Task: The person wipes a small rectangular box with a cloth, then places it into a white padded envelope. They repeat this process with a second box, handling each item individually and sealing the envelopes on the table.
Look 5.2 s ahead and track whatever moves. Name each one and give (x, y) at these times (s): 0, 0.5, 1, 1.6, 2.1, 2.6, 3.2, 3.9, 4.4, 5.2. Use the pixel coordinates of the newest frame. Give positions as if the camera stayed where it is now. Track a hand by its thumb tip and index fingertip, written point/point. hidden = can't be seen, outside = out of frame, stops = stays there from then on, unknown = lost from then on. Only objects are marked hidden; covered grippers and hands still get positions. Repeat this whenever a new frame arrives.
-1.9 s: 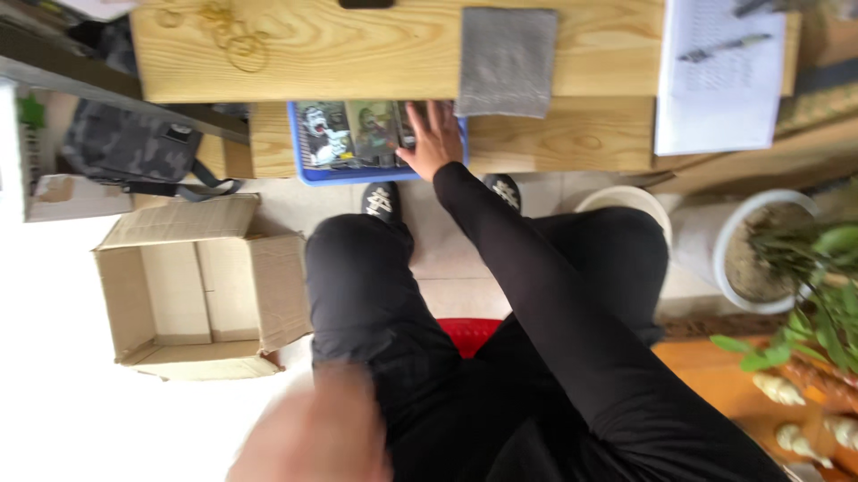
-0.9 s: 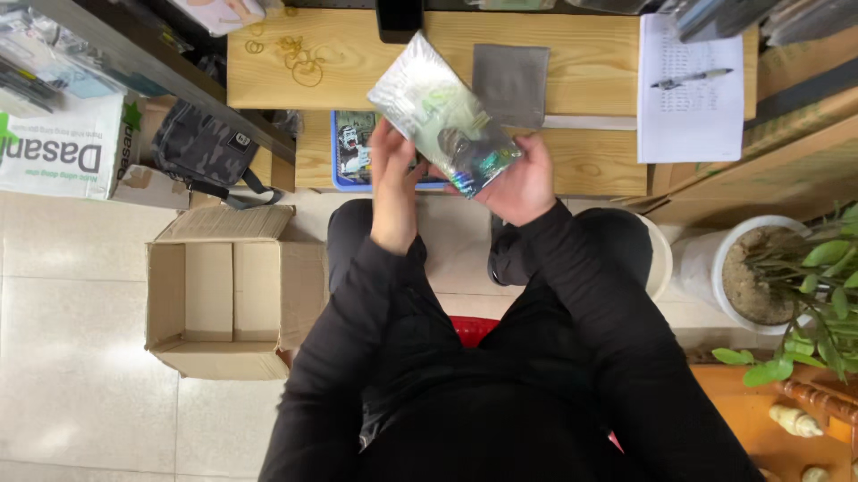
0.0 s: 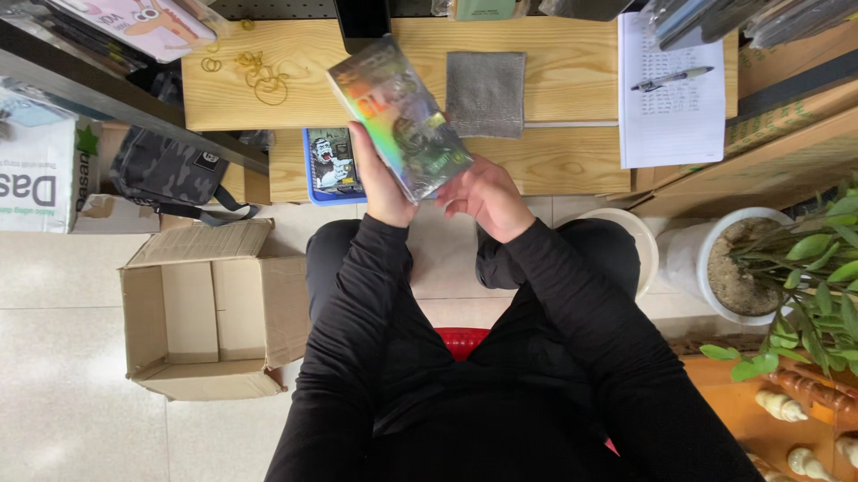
holographic product box: (399, 118) (381, 118) (412, 124) (460, 179) (393, 110) (461, 156) (406, 118) (482, 208) (483, 226) (503, 213)
gray cloth: (485, 94) (485, 94) (503, 113) (463, 115) (405, 167) (517, 97) (431, 182) (563, 167) (564, 193) (574, 179)
left hand: (344, 127)/(388, 94) (337, 125)/(382, 95) (375, 118)/(414, 100) (441, 153)/(477, 139) (352, 124)/(411, 113) (451, 144)/(458, 120) (365, 129)/(425, 120) (479, 217)/(482, 157) (495, 233)/(506, 187) (505, 224)/(506, 172)
right hand: (464, 181)/(454, 175) (481, 128)/(482, 133) (525, 101)/(537, 106) (448, 172)/(464, 90) (404, 249)/(378, 199) (521, 166)/(500, 96) (403, 255)/(373, 212) (581, 223)/(530, 154) (557, 264)/(502, 212) (581, 214)/(518, 172)

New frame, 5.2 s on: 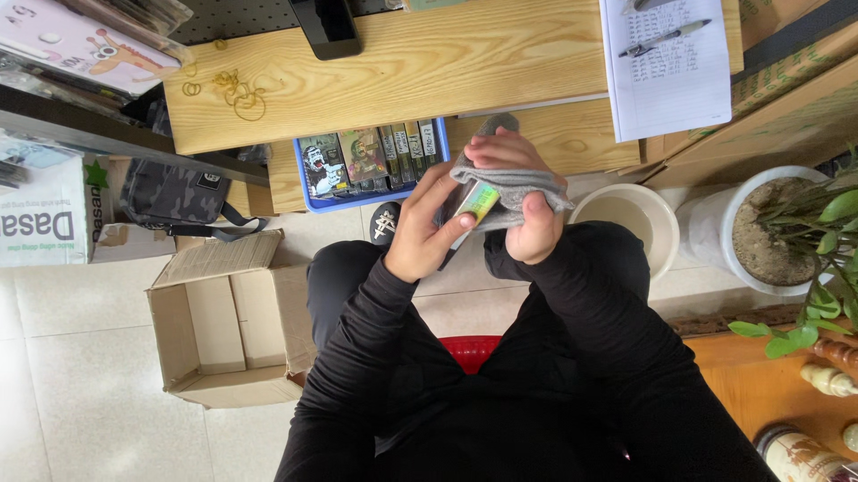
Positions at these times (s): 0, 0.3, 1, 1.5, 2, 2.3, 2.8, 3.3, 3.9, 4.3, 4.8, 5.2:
holographic product box: (471, 210) (472, 205) (387, 131) (344, 141) (421, 178) (337, 150) (441, 179) (348, 151) (348, 141) (449, 233) (340, 148) (415, 178)
gray cloth: (512, 174) (513, 151) (411, 198) (468, 179) (461, 169) (418, 222) (501, 142) (434, 210) (459, 189) (440, 143) (389, 223) (479, 174)
left hand: (472, 222)/(470, 167) (463, 226)/(472, 171) (348, 149)/(395, 129) (313, 145)/(313, 118) (381, 158)/(399, 138) (308, 157)/(334, 131) (420, 164)/(402, 128) (320, 156)/(317, 131) (305, 154)/(331, 116) (428, 183)/(444, 143) (304, 155)/(347, 128) (417, 175)/(397, 140)
right hand: (539, 206)/(475, 167) (530, 155)/(486, 134) (394, 271)/(357, 230) (496, 145)/(465, 127) (464, 205)/(430, 148) (422, 253)/(387, 212) (554, 143)/(485, 90) (440, 232)/(400, 190) (510, 160)/(454, 150) (444, 214)/(435, 132) (401, 264)/(368, 225) (515, 177)/(466, 127)

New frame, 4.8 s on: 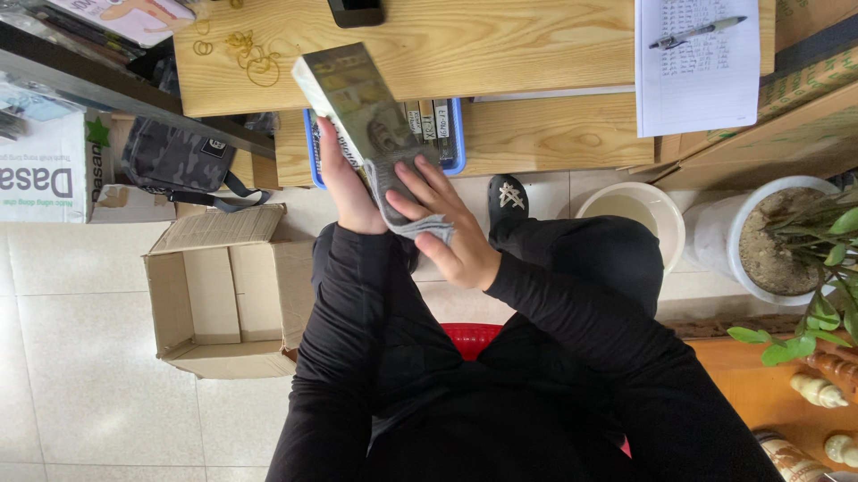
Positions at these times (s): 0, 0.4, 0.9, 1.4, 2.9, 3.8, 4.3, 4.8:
holographic product box: (359, 120) (437, 157) (451, 157) (413, 115) (381, 117) (467, 208) (362, 120) (466, 188)
gray cloth: (409, 201) (508, 156) (539, 125) (432, 187) (455, 215) (474, 128) (410, 212) (484, 125)
left hand: (323, 125)/(367, 101) (442, 153)/(421, 116) (435, 143)/(414, 131) (400, 136)/(386, 104) (370, 130)/(366, 106) (453, 162)/(471, 139) (315, 127)/(361, 95) (468, 162)/(470, 119)
right hand: (418, 244)/(387, 202) (549, 160)/(497, 107) (603, 97)/(560, 76) (435, 237)/(406, 191) (471, 237)/(418, 197) (453, 190)/(450, 109) (411, 267)/(373, 232) (478, 186)/(467, 97)

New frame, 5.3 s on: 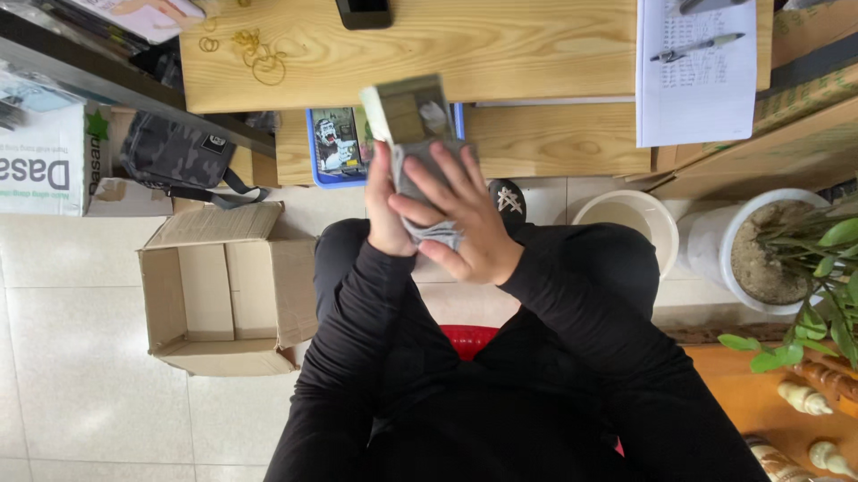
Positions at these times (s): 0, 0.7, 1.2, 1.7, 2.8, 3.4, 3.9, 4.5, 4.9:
holographic product box: (410, 120) (484, 149) (515, 194) (509, 199) (478, 181) (377, 105) (369, 118) (401, 133) (410, 130)
gray cloth: (429, 194) (552, 168) (564, 145) (557, 156) (562, 143) (433, 191) (456, 211) (518, 150) (427, 182)
left hand: (369, 139)/(425, 121) (476, 206)/(463, 126) (508, 239)/(513, 164) (505, 223)/(509, 158) (459, 174)/(465, 139) (331, 104)/(377, 81) (355, 122)/(330, 119) (354, 130)/(380, 108) (363, 137)/(415, 119)
right hand: (421, 253)/(388, 209) (586, 188)/(542, 127) (596, 174)/(529, 138) (572, 170)/(517, 142) (603, 131)/(546, 99) (433, 247)/(392, 211) (495, 197)/(480, 173) (561, 140)/(526, 118) (406, 250)/(389, 197)

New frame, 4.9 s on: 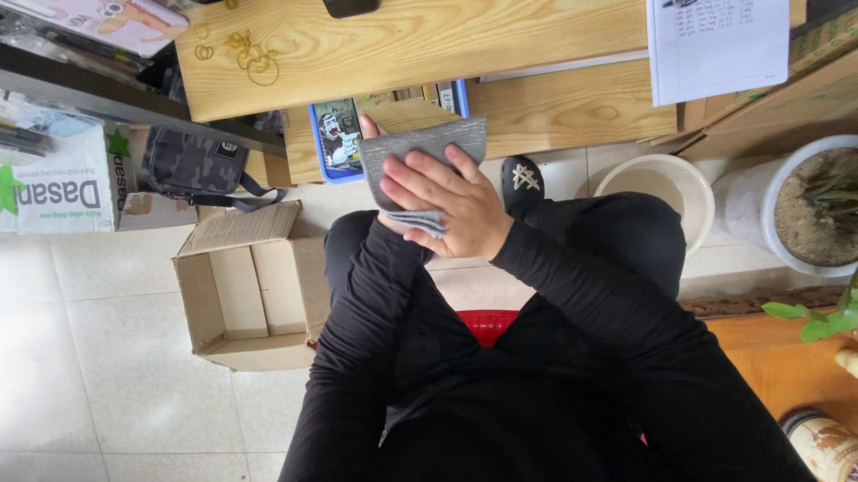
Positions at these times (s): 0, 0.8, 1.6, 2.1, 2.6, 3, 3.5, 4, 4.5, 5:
holographic product box: (402, 115) (378, 127) (389, 129) (377, 129) (388, 127) (399, 124) (406, 126) (410, 127) stops
gray cloth: (420, 167) (489, 136) (458, 127) (529, 82) (515, 8) stops
white lined notebook: (719, 40) (719, 40) (719, 40) (719, 40) (719, 40) (699, 5) (672, 77) (638, 93) (694, 7) (683, 8)
ballpoint pen: (684, 3) (684, 3) (684, 3) (684, 3) (684, 3) outside hidden hidden hidden outside
left hand: (355, 128)/(407, 104) (317, 118)/(374, 106) (332, 121)/(390, 112) (325, 132)/(362, 96) (339, 124)/(373, 95) (351, 117)/(381, 90) (361, 119)/(395, 89) (365, 117)/(399, 89) (365, 118)/(394, 92) (371, 116)/(401, 90)
right hand: (403, 239)/(380, 187) (512, 117)/(490, 99) (441, 172)/(424, 125) (579, 41)/(554, 56) (621, 11)/outside (656, 85)/(681, 14) (752, 130)/(753, 96) (722, 155)/(729, 125) (783, 32)/(796, 40) (674, 38)/(684, 14)

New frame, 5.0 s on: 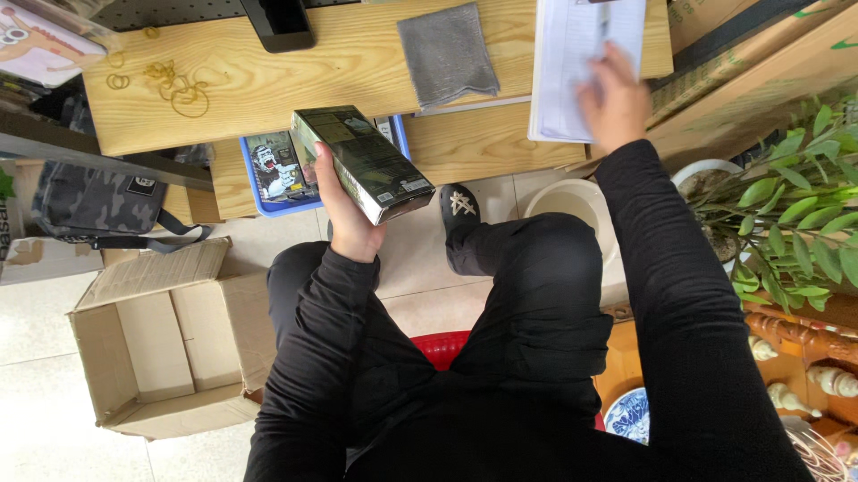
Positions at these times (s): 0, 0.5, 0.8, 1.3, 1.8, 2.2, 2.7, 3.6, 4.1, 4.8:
holographic product box: (363, 163) (362, 165) (364, 159) (313, 136) (343, 153) (341, 164) (297, 156) (351, 160) (226, 157) (285, 124)
white lined notebook: (586, 64) (601, 56) stops
white sleeved phone case: hidden hidden hidden hidden hidden hidden hidden (423, 182) (398, 160) (452, 100)
left hand: (320, 153)/(348, 128) (324, 158)/(354, 132) (319, 154)/(386, 134) (269, 142)/(320, 106) (301, 145)/(349, 127) (292, 150)/(329, 132) (296, 171)/(286, 140) (370, 229)/(332, 136) (192, 201)/(182, 141) (270, 116)/(234, 115)
right hand: (580, 87)/(585, 68) (573, 143)/(563, 94) (521, 160)/(524, 104) (383, 218)/(394, 169) (392, 194)/(401, 182) (394, 198)/(424, 215) (413, 172)/(396, 160) (423, 147)/(407, 162) (432, 144)/(431, 147) (500, 97)/(493, 105)

